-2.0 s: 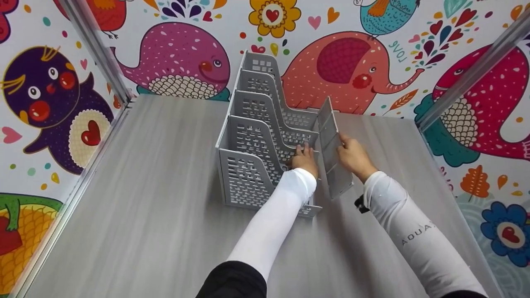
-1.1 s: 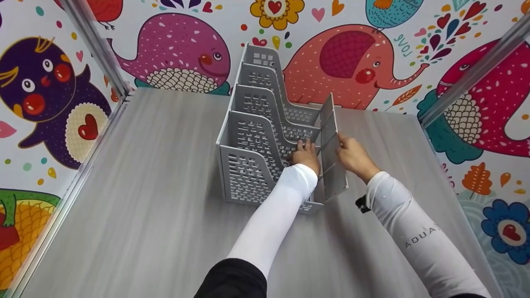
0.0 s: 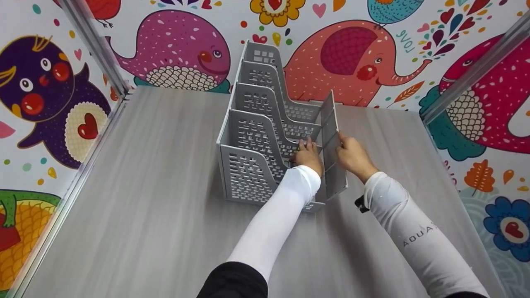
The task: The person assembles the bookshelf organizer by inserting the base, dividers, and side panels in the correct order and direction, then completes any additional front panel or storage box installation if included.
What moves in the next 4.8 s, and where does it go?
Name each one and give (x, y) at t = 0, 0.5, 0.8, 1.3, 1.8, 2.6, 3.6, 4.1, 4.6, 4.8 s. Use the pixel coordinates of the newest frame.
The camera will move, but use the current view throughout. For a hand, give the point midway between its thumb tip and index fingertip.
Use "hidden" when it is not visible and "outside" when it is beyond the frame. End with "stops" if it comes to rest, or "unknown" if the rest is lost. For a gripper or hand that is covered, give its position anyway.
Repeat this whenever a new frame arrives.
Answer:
left hand: (314, 158) (316, 157) (318, 164) (315, 171) (315, 169) (314, 171) (315, 169) (317, 172) (311, 208) (312, 207)

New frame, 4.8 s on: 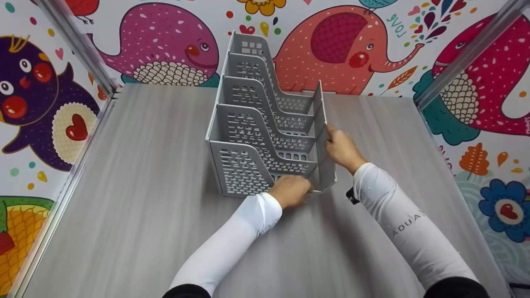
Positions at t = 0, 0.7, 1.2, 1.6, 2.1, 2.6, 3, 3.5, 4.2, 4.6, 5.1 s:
gray plastic front panel: (323, 137) (321, 137) (321, 136) (321, 135) (321, 137) (321, 138) (319, 139) (318, 141) (316, 141) stops
right hand: (328, 136) (325, 136) (324, 127) (318, 115) (318, 111) (317, 113) (316, 116) (315, 118) stops

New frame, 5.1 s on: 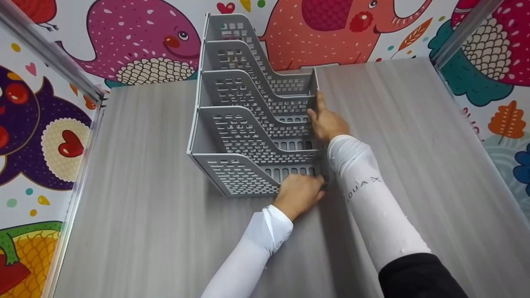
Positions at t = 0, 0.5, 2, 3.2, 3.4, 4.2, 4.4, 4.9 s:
gray slotted file organizer: (249, 123) (249, 123) (249, 122) (248, 118) (252, 109) (272, 97) (281, 94) (294, 88)
gray plastic front panel: (318, 127) (319, 128) (320, 130) (319, 135) (317, 139) (311, 151) (308, 158) (299, 158)
left hand: (319, 194) (319, 193) (323, 193) (315, 193) (300, 194) (268, 190) (264, 186) (249, 155)
right hand: (314, 103) (313, 105) (312, 109) (312, 121) (312, 127) (312, 138) (314, 142) (318, 159)

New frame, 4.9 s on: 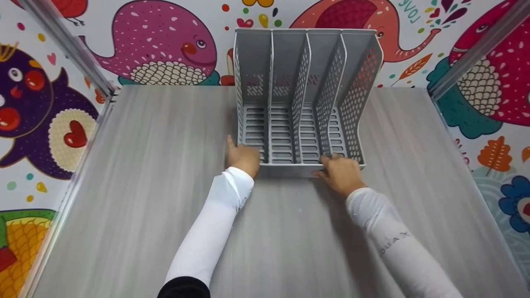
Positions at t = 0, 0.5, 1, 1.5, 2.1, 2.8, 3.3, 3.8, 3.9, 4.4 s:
gray slotted file organizer: (301, 103) (304, 102) (299, 93) (298, 82) stops
gray plastic front panel: (300, 170) (299, 166) (295, 155) (294, 144) stops
left hand: (252, 163) (256, 164) (264, 154) (263, 143) (263, 139) stops
right hand: (318, 173) (318, 171) (316, 159) (314, 148) (312, 143) (312, 133) (313, 127) stops

